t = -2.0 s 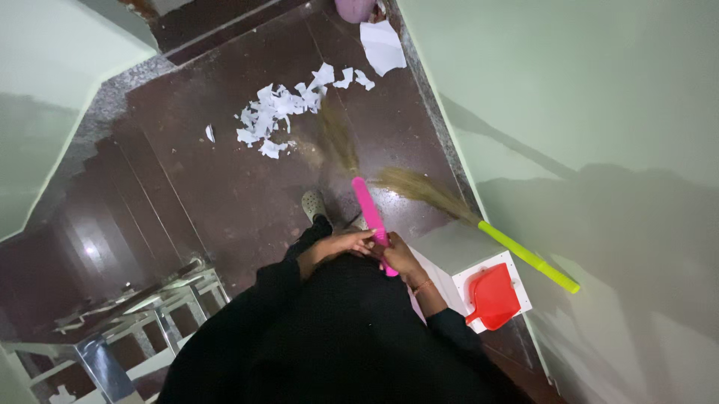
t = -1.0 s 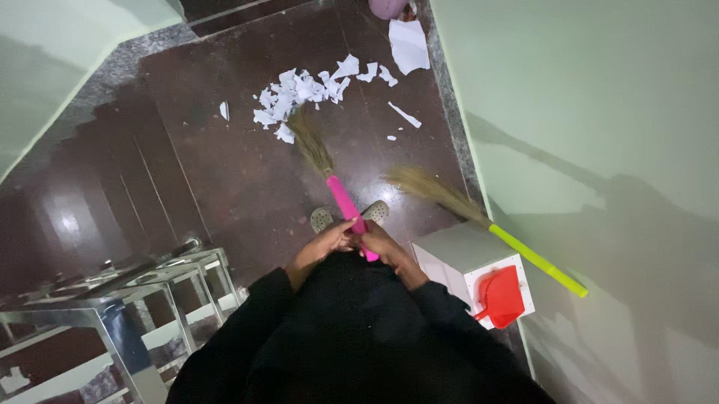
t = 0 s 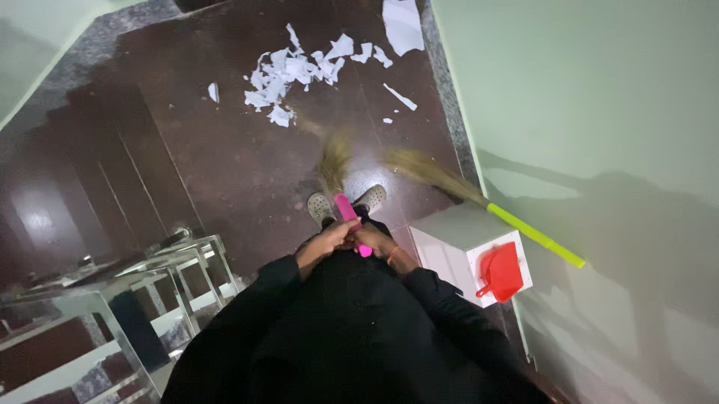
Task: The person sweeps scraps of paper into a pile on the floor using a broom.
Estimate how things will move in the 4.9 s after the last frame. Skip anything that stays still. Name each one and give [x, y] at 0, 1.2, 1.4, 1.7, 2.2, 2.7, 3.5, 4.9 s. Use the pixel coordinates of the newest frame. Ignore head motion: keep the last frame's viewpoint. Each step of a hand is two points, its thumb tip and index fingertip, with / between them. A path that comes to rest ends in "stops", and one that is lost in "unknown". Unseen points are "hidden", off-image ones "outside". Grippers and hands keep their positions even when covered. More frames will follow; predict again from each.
grass broom with pink handle: [339, 193] [430, 147] [447, 146] [418, 132] [438, 104] [447, 105] [423, 81] [369, 23]
left hand: [362, 216]/[363, 232] [432, 181]/[437, 203] [448, 177]/[445, 188] [446, 158]/[449, 181] [470, 157]/[468, 174] [469, 142]/[464, 163] [459, 131]/[459, 150] [418, 68]/[425, 88]
right hand: [351, 236]/[345, 235] [432, 196]/[424, 200] [440, 181]/[433, 188] [440, 171]/[435, 179] [465, 168]/[460, 169] [452, 151]/[451, 158] [457, 140]/[452, 148] [421, 85]/[418, 85]

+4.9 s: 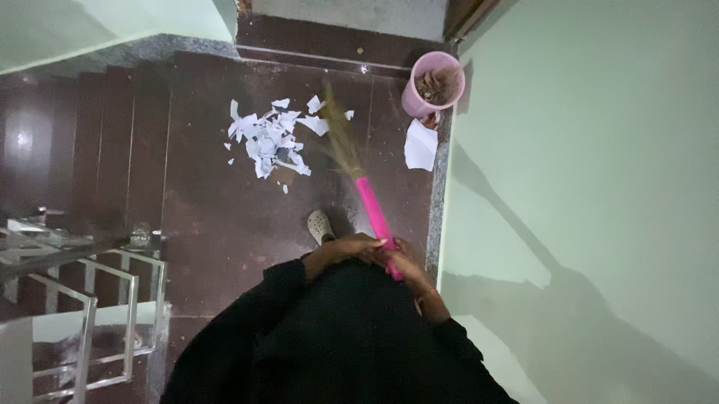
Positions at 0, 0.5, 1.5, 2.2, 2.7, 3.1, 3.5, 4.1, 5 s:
grass broom with pink handle: [361, 181] [357, 180] [360, 166] [316, 162] [322, 139] [322, 170] [330, 207] [320, 175] [333, 228]
pile of white paper scraps: [270, 137] [270, 137] [270, 137] [253, 127] [253, 120] [253, 120] [253, 120] [246, 127] [243, 136]
left hand: [382, 242]/[386, 252] [366, 220]/[370, 232] [369, 207]/[379, 218] [349, 187]/[363, 189] [368, 170]/[385, 181] [380, 183]/[393, 192] [366, 191]/[382, 194] [361, 196]/[377, 196] [370, 225]/[386, 226]
right hand: [384, 250]/[384, 244] [363, 218]/[358, 226] [371, 207]/[367, 211] [354, 188]/[350, 191] [378, 185]/[370, 179] [389, 194]/[380, 186] [368, 201]/[372, 206] [363, 196]/[362, 201] [376, 227]/[378, 231]

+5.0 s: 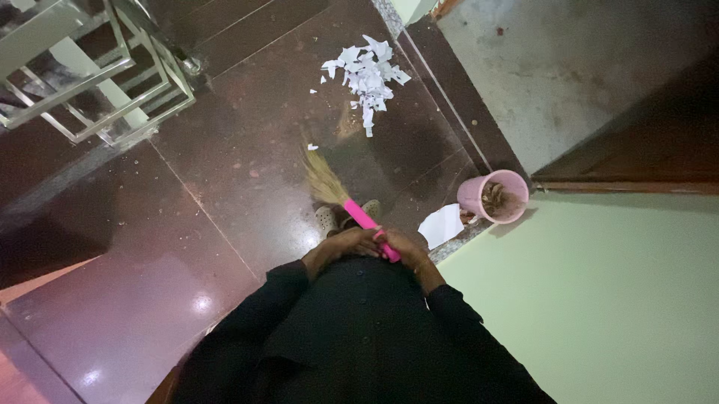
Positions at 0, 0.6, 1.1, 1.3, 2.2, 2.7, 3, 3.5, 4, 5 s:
grass broom with pink handle: [347, 203] [378, 173] [346, 166] [332, 172] [362, 108] [336, 151] [381, 140] [397, 91] [341, 88] [320, 6]
pile of white paper scraps: [367, 76] [367, 79] [367, 71] [367, 71] [367, 71] [367, 71] [367, 71] [409, 29] [368, 59] [368, 59]
left hand: [376, 228]/[382, 243] [383, 219]/[391, 225] [360, 215]/[374, 221] [357, 205]/[370, 216] [368, 153]/[378, 162] [374, 158]/[387, 171] [402, 156]/[408, 177] [407, 130]/[415, 145] [371, 120]/[377, 129] [321, 65]/[329, 82]
right hand: [375, 236]/[372, 240] [385, 218]/[383, 218] [371, 220]/[369, 216] [362, 214]/[363, 213] [380, 163]/[383, 159] [376, 169]/[372, 174] [393, 164]/[388, 172] [408, 145]/[405, 145] [369, 133]/[372, 128] [314, 60]/[329, 66]

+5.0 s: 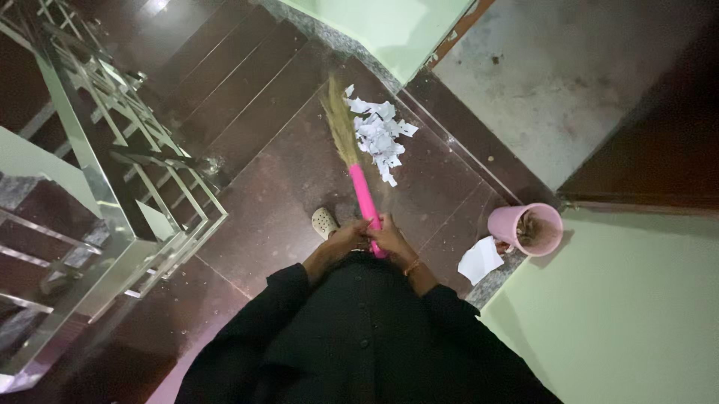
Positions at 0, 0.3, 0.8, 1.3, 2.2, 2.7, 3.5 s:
grass broom with pink handle: [355, 169] [337, 158] [387, 189] [367, 164] [399, 203] [419, 166] [392, 158]
pile of white paper scraps: [379, 131] [379, 131] [415, 140] [451, 173] stops
left hand: [367, 221]/[377, 231] [352, 203]/[360, 210] [371, 230]/[378, 241] [378, 224]/[382, 221] [396, 241]/[398, 255] [392, 203]/[399, 216] [364, 201]/[362, 215]
right hand: [363, 227]/[375, 221] [355, 198]/[349, 201] [390, 233]/[382, 232] [371, 216]/[375, 214] [396, 249]/[398, 244] [402, 196]/[398, 194] [363, 205]/[362, 205]

